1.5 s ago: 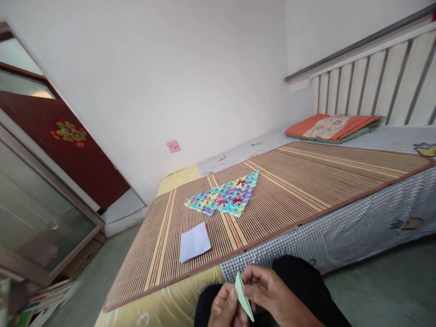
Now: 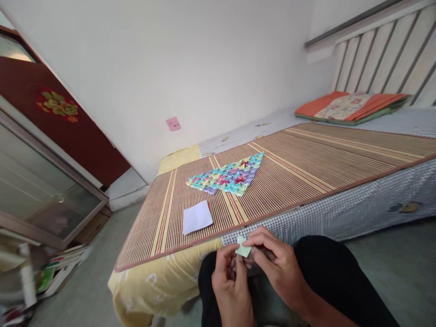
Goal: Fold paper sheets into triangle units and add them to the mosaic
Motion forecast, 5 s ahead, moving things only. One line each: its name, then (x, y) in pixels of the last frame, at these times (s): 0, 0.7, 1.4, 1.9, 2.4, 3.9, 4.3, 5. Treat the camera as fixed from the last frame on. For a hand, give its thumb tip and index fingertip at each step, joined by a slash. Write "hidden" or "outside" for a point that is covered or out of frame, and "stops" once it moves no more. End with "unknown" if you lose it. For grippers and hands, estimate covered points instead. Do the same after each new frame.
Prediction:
left hand: (241, 252)/(239, 249) (244, 254)/(238, 249) (238, 250)/(240, 249) (238, 252)/(239, 258) (240, 251)/(234, 252) (235, 253)/(236, 254) (237, 256)/(234, 250) (242, 254)/(240, 261)
right hand: (252, 246)/(245, 250) (247, 249)/(245, 250) (245, 247)/(244, 256) (246, 249)/(249, 259) (248, 249)/(253, 256) (248, 252)/(245, 252) (250, 252)/(241, 255) (251, 251)/(252, 262)

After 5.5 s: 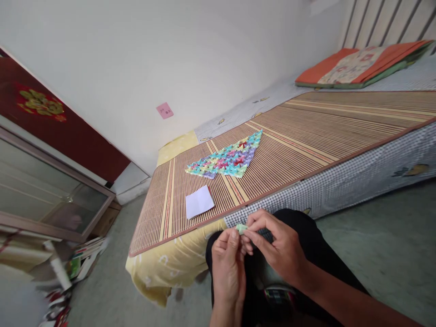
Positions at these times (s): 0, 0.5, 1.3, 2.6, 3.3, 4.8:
left hand: (237, 229)/(244, 240) (240, 228)/(247, 241) (233, 225)/(235, 226) (232, 236)/(233, 239) (241, 241)/(247, 243) (244, 233)/(246, 232)
right hand: (250, 229)/(253, 237) (247, 228)/(252, 236) (245, 227)/(251, 236) (261, 224)/(259, 232) (258, 229)/(251, 235) (252, 234)/(249, 239)

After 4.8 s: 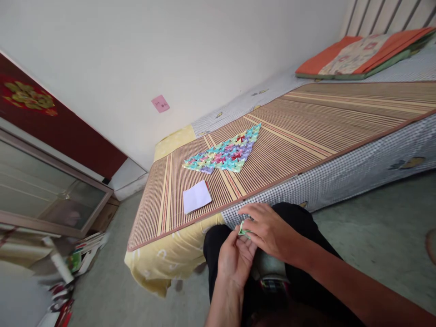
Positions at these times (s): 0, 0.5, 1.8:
left hand: (240, 227)/(243, 225) (238, 225)/(244, 223) (235, 220)/(240, 220)
right hand: (248, 227)/(246, 232) (250, 228)/(244, 227) (248, 219)/(242, 223)

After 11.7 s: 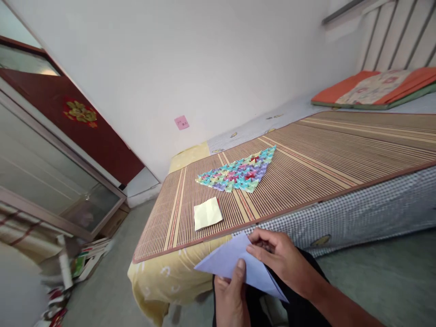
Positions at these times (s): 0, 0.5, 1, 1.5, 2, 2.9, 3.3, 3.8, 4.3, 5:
lavender paper sheet: (242, 263) (258, 265) (270, 248) (258, 246) (234, 239) (248, 240) (251, 243) (250, 243) (249, 244) (258, 227)
left hand: (241, 257)/(243, 251) (256, 252)/(247, 242) (256, 255)/(255, 249) (259, 243)/(256, 237) (233, 234)/(227, 231) (256, 242)/(256, 247) (264, 246)/(256, 252) (259, 243)/(258, 257) (258, 245)/(257, 251) (240, 241)/(239, 244)
right hand: (247, 245)/(251, 251) (259, 242)/(270, 251) (267, 228)/(277, 238) (262, 235)/(269, 239) (279, 251)/(279, 253) (266, 239)/(278, 252) (268, 234)/(277, 245) (268, 235)/(278, 248) (266, 237)/(278, 247) (275, 222)/(278, 228)

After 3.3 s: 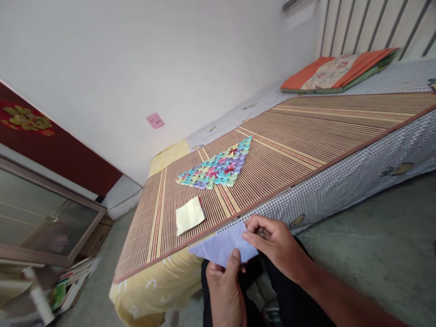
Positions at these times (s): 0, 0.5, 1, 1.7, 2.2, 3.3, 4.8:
lavender paper sheet: (228, 245) (227, 246) (227, 246) (235, 227) (234, 237) (242, 252) (238, 253)
left hand: (240, 247)/(235, 252) (236, 244)/(238, 257) (236, 245)/(236, 250) (218, 245)/(219, 246) (227, 244)/(231, 243) (234, 245)/(250, 254) (247, 255)/(247, 251)
right hand: (243, 234)/(253, 243) (244, 234)/(255, 245) (242, 235)/(255, 244) (250, 218)/(254, 223) (249, 226)/(251, 228) (241, 244)/(249, 251) (247, 240)/(237, 238)

